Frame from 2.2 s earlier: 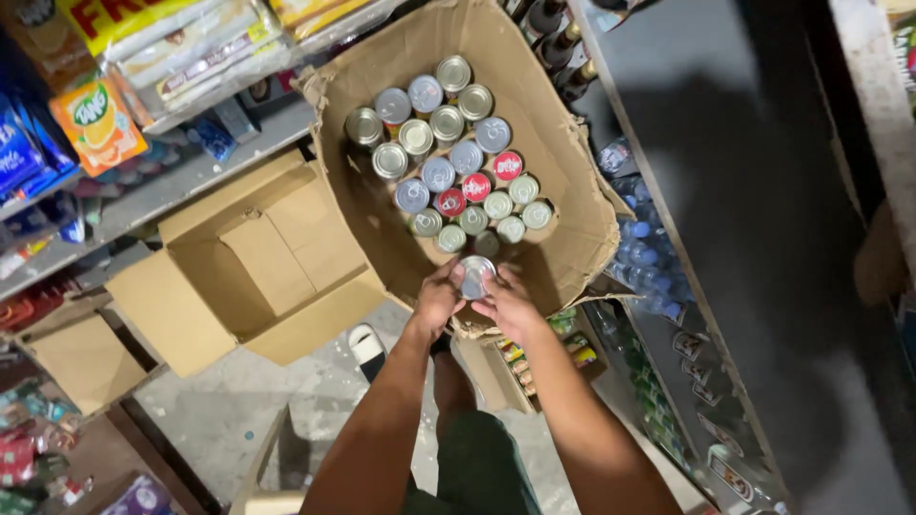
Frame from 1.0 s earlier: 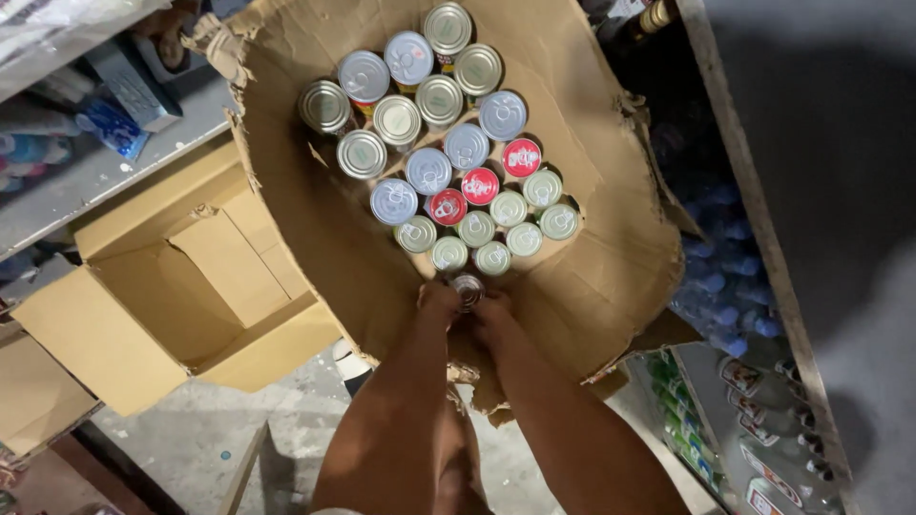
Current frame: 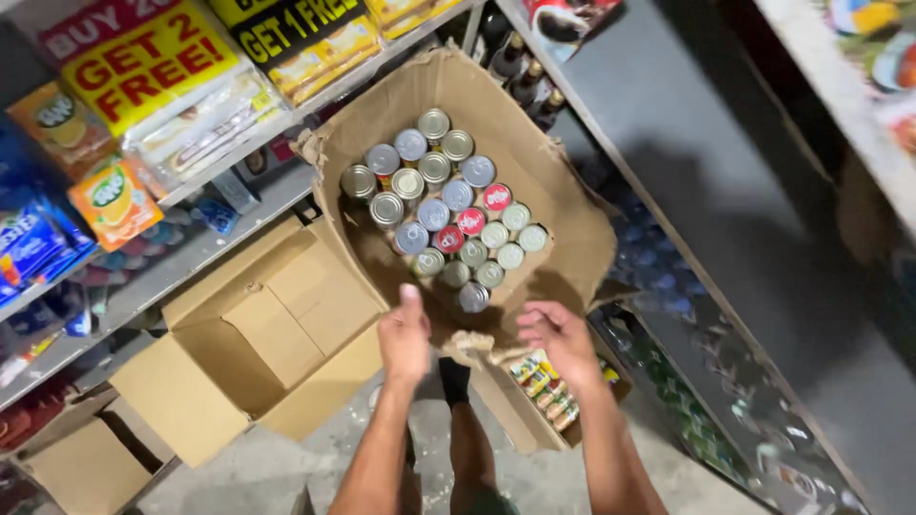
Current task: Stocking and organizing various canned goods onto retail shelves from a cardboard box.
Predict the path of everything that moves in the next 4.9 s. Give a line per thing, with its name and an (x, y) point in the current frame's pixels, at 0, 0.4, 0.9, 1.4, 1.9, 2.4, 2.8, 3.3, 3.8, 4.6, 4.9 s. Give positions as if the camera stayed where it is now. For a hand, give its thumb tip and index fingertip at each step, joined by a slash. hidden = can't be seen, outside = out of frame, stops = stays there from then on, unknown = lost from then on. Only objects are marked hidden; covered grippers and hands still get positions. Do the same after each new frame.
left hand: (410, 296)/(422, 331) outside outside/(541, 473) outside outside outside outside outside outside outside outside
right hand: (535, 318)/(527, 308) (529, 446)/(441, 419) outside outside outside outside outside outside outside outside unknown

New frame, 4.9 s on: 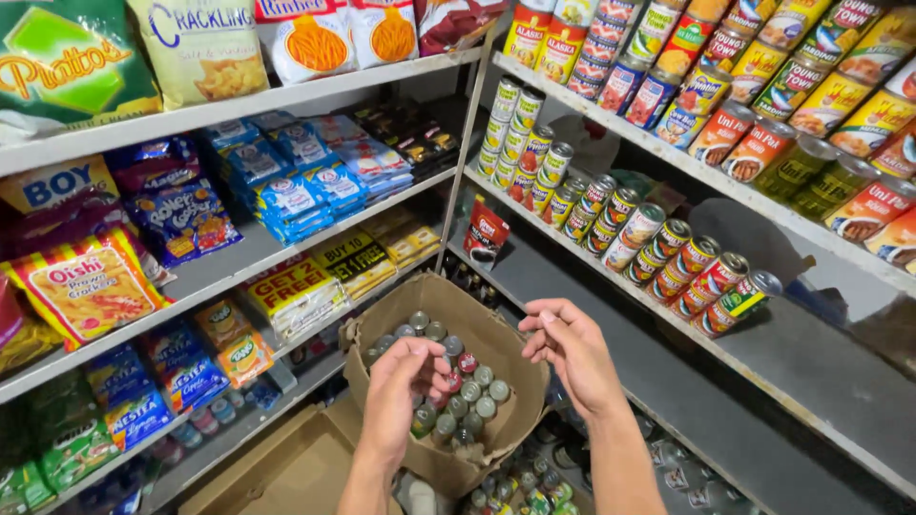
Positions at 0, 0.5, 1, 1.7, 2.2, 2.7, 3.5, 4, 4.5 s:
red and yellow Alaska milk can: (525, 36) (525, 36) (525, 36) hidden hidden hidden hidden (539, 27) outside
left hand: (418, 350)/(441, 356) (463, 229)/(474, 236) (543, 78)/(532, 50) outside outside outside outside (536, 33)/outside (546, 9)/outside
right hand: (547, 315)/(529, 312) (547, 195)/(542, 180) (551, 83)/(559, 55) (555, 36)/(568, 3) (555, 19)/outside outside outside outside outside

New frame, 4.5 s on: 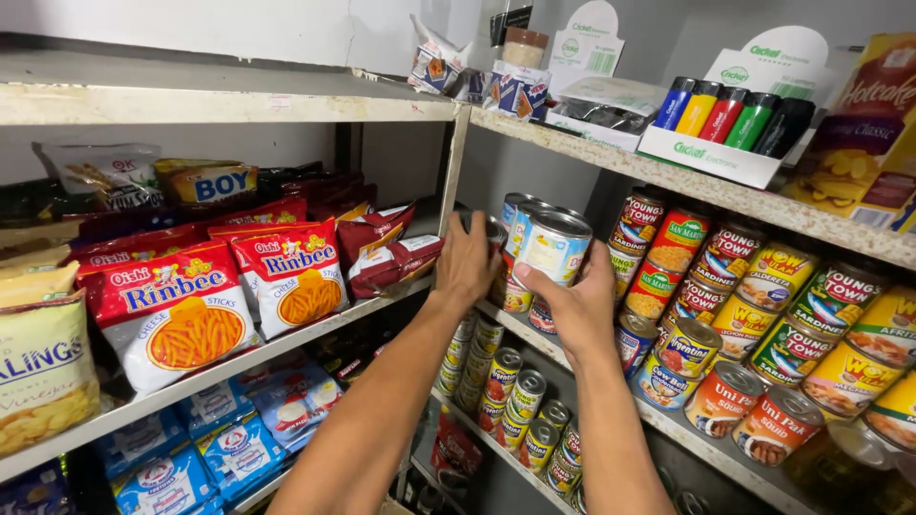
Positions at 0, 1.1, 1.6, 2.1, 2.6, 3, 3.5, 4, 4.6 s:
light blue Doreen milk can: (552, 249) hidden hidden (455, 275) (444, 492) outside outside outside outside
red and yellow Alaska milk can: (491, 237) (424, 224) (423, 234) (383, 318) outside outside outside outside outside
left hand: (495, 256)/(483, 216) (438, 213)/(396, 173) (439, 227)/(393, 182) (413, 309)/(345, 264) outside/(336, 463) outside outside outside outside
right hand: (520, 269)/(555, 234) (443, 277)/(473, 243) (437, 270)/(481, 234) (439, 296)/(462, 273) (438, 509)/(441, 465) outside outside outside outside

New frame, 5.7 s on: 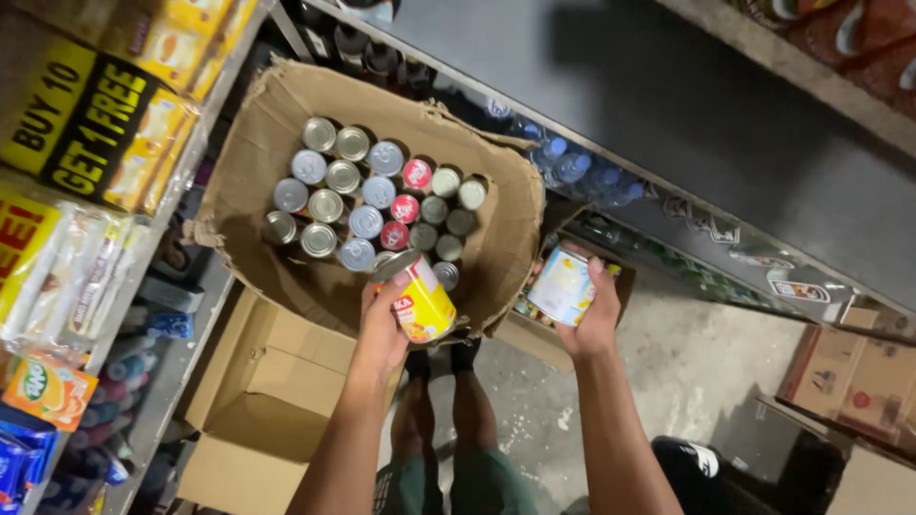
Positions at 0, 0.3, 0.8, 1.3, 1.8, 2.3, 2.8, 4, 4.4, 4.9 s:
light blue Doreen milk can: (564, 286) (544, 291) (477, 301) (447, 320) (437, 308) (429, 298) (422, 290) hidden hidden (404, 281)
red and yellow Alaska milk can: (417, 296) (410, 293) (335, 310) (312, 297) (323, 287) (333, 260) (356, 240) (311, 270) (340, 270) (379, 275)
left hand: (404, 280)/(409, 266) (410, 289)/(408, 274) (403, 324)/(367, 287) (398, 321)/(372, 277) (395, 293)/(363, 274) (386, 282)/(369, 272) (410, 281)/(403, 274) (414, 307)/(408, 303) (387, 273)/(379, 271) (390, 281)/(379, 280)
right hand: (598, 262)/(563, 248) (579, 261)/(536, 262) (492, 266)/(464, 268) (411, 313)/(390, 250) (394, 314)/(382, 265) (395, 290)/(401, 248) (406, 278)/(418, 238) (378, 288)/(362, 250) (376, 272)/(367, 251) (391, 264)/(389, 252)

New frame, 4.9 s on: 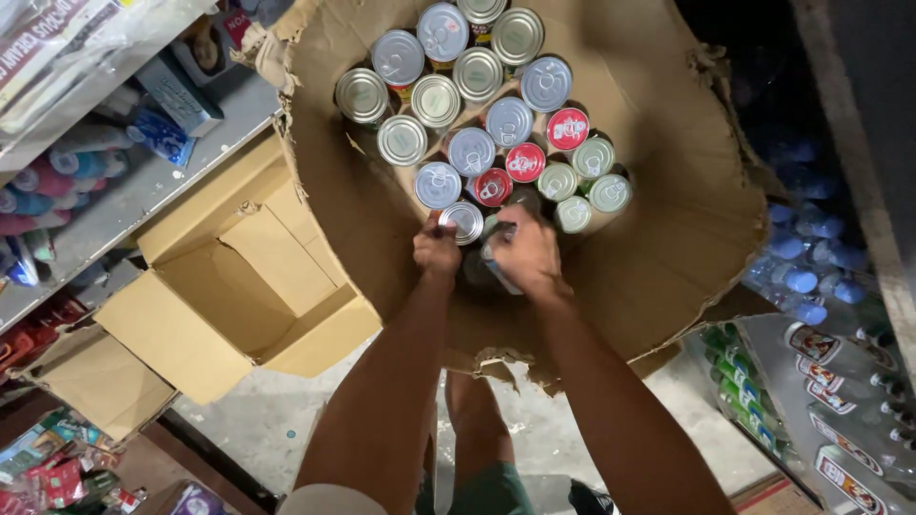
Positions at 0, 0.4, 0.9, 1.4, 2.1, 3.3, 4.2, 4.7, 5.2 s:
light blue Doreen milk can: (501, 263) (534, 301) (532, 293) (544, 312) (564, 385) outside outside stops
small green and yellow pull-tab can: hidden (482, 261) (489, 252) (502, 254) (597, 310) outside outside stops
left hand: (450, 221)/(437, 212) (460, 227)/(443, 217) (492, 243)/(474, 229) (508, 272)/(482, 251) (620, 358)/(561, 285) outside unknown
right hand: (498, 233)/(503, 215) (538, 257)/(525, 250) (535, 263)/(522, 257) (535, 284)/(521, 262) (553, 347)/(567, 286) outside outside unknown

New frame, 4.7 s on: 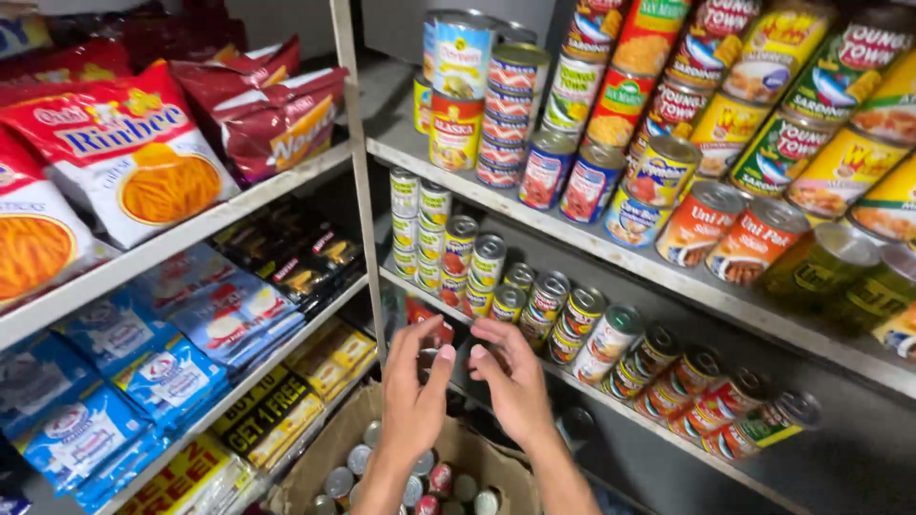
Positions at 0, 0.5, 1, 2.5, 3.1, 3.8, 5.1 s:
light blue Doreen milk can: (461, 57) (461, 57) (458, 50) (402, 106) (366, 113) hidden hidden
red and yellow Alaska milk can: (455, 132) (455, 132) (455, 132) (431, 122) (414, 115) (441, 399) outside
left hand: (446, 350)/(438, 320) (416, 151)/(403, 118) (463, 80)/(435, 5) (410, 131)/(390, 77) (397, 183)/(356, 122) (447, 423)/(431, 370) outside
right hand: (477, 351)/(478, 324) (443, 217)/(459, 177) (452, 175)/(468, 139) (432, 109)/(438, 84) (404, 135)/(407, 135) (453, 400)/(452, 379) outside

